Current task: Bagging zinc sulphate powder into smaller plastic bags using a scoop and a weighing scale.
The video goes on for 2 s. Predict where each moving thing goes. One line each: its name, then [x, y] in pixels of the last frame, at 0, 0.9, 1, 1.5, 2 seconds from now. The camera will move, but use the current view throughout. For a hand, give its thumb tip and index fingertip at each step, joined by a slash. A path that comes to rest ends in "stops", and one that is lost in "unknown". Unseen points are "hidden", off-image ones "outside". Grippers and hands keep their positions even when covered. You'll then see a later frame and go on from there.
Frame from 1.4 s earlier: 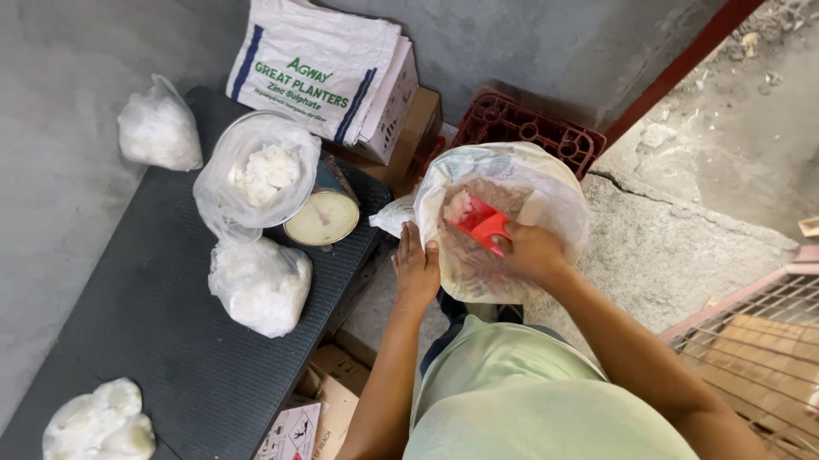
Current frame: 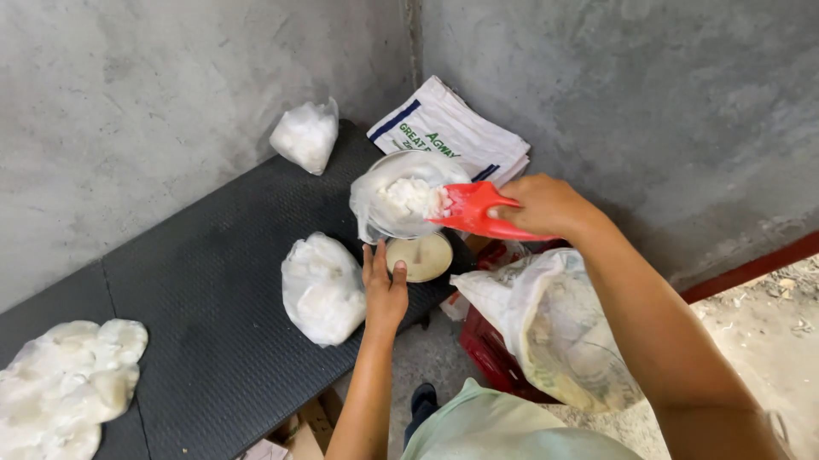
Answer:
red plastic scoop: [481, 211] [460, 198] [479, 207] [608, 353] [606, 360]
left hand: [401, 263]/[380, 241] [429, 277]/[427, 260] [442, 285]/[441, 268] [512, 331]/[480, 301] [510, 296]/[500, 280]
right hand: [493, 213]/[504, 202] [473, 208]/[485, 211] [496, 217]/[500, 227] [628, 368]/[647, 379] [620, 371]/[625, 379]

